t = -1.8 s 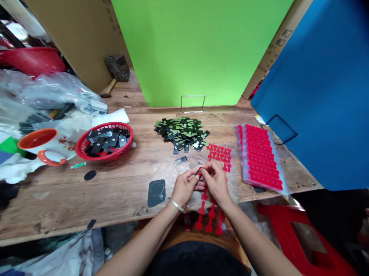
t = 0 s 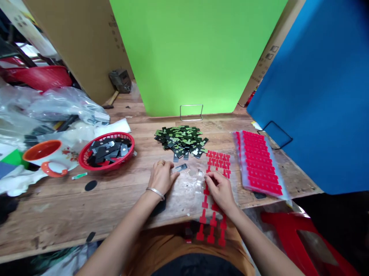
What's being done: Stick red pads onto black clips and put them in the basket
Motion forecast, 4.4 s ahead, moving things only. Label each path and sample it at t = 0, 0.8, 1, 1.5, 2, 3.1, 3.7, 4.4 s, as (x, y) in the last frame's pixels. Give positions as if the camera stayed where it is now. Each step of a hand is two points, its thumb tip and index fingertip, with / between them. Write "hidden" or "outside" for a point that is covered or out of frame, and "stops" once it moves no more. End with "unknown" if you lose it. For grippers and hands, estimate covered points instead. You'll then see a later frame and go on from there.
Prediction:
black clip: (180, 168) (170, 170) (170, 168) (170, 168) (170, 168) (179, 167) (197, 183) (197, 183)
red pad: hidden hidden hidden hidden (222, 154) (208, 177) (201, 182) (201, 181)
left hand: (178, 172)/(174, 168) (173, 162)/(170, 156) (199, 165)/(201, 161) (213, 169)/(212, 158) (214, 170)/(212, 159) (183, 172)/(181, 173) (203, 189)/(201, 181) (203, 189)/(202, 181)
right hand: (209, 177)/(206, 179) (217, 161)/(215, 161) (216, 160)/(214, 158) (218, 159)/(216, 160) (224, 155)/(224, 155) (209, 179)/(213, 177) (202, 182)/(205, 180) (202, 182)/(204, 180)

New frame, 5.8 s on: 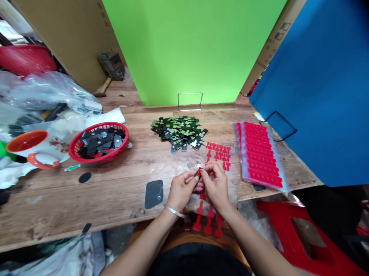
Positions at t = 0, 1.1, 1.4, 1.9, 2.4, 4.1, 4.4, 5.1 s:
black clip: hidden hidden hidden (174, 150) (192, 193) (185, 172) (212, 148) (214, 147)
left hand: (202, 178)/(202, 173) (122, 136)/(115, 125) (179, 149)/(175, 142) (173, 152)/(174, 154) (184, 201)/(185, 191) (188, 173)/(188, 176) (215, 149)/(212, 153) (216, 149)/(215, 150)
right hand: (205, 170)/(204, 172) (207, 169)/(202, 174) (204, 172)/(200, 176) (205, 175)/(201, 178) (200, 196)/(200, 195) (224, 154)/(221, 153) unknown

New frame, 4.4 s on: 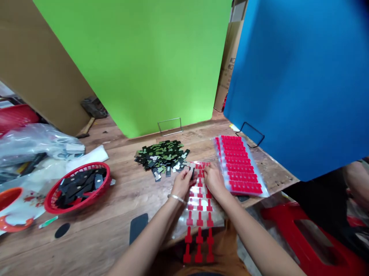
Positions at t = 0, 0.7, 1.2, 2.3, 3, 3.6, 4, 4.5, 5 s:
black clip: (192, 170) (195, 170) (192, 193) (192, 191) (194, 193) (196, 193) (195, 199) (132, 194) (56, 187)
red pad: hidden (206, 171) (192, 188) (192, 188) (192, 189) (193, 190) (192, 195) hidden hidden
left hand: (194, 171)/(193, 175) (197, 170)/(196, 171) (195, 198)/(194, 190) (194, 197)/(194, 189) (195, 194)/(195, 191) (195, 195)/(196, 189) (194, 200)/(196, 195) unknown

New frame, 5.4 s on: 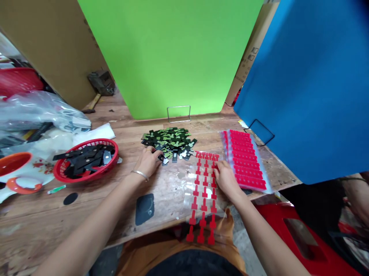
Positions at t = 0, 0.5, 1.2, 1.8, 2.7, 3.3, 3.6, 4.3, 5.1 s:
black clip: hidden hidden hidden hidden (161, 156) (169, 167) (191, 186) stops
red pad: hidden hidden hidden (224, 161) (203, 181) (202, 181) (198, 184) (196, 187) (195, 187)
left hand: (161, 160)/(163, 155) (197, 167)/(198, 164) (218, 176)/(215, 162) (220, 176)/(216, 162) (163, 160)/(165, 156) (173, 170)/(171, 172) (196, 194)/(195, 185) (197, 197)/(199, 186) (198, 196)/(200, 184)
right hand: (217, 168)/(214, 165) (219, 162)/(221, 164) (219, 163)/(219, 166) (228, 161)/(226, 160) (203, 183)/(206, 181) (200, 183)/(205, 181) (198, 186)/(202, 183) (195, 189)/(198, 187) (194, 189)/(197, 186)

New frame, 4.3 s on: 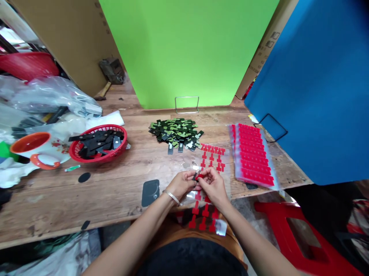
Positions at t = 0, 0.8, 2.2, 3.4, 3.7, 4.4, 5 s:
left hand: (202, 186)/(203, 176) (202, 185)/(204, 174) (203, 178)/(205, 173) (201, 181)/(202, 185) (136, 146)/(137, 142) (167, 139)/(164, 136) (168, 155)/(169, 154)
right hand: (199, 178)/(203, 176) (198, 178)/(202, 176) (204, 173)/(203, 173) (202, 177)/(201, 183) (207, 176)/(204, 175) (210, 172)/(207, 175) (207, 173)/(205, 175)

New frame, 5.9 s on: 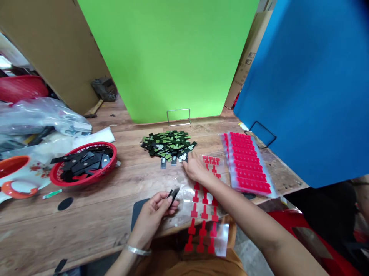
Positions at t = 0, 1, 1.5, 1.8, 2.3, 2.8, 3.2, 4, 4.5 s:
black clip: (173, 195) (183, 162) (184, 153) (185, 154) (187, 154) (188, 154) (185, 150) (185, 153) (185, 157)
left hand: (174, 199)/(171, 198) (183, 162)/(183, 163) (187, 152)/(186, 154) (187, 153)/(186, 155) (189, 153)/(186, 155) (191, 153)/(188, 156) (189, 151)/(186, 152) (186, 154)/(185, 154) (187, 155)/(186, 156)
right hand: (184, 162)/(187, 154) (201, 157)/(198, 158) (195, 156)/(195, 156) (196, 156)/(195, 157) (195, 156)/(193, 156) (196, 157)/(194, 156) (198, 153)/(197, 154) (197, 156)/(196, 155) (200, 152)/(202, 152)

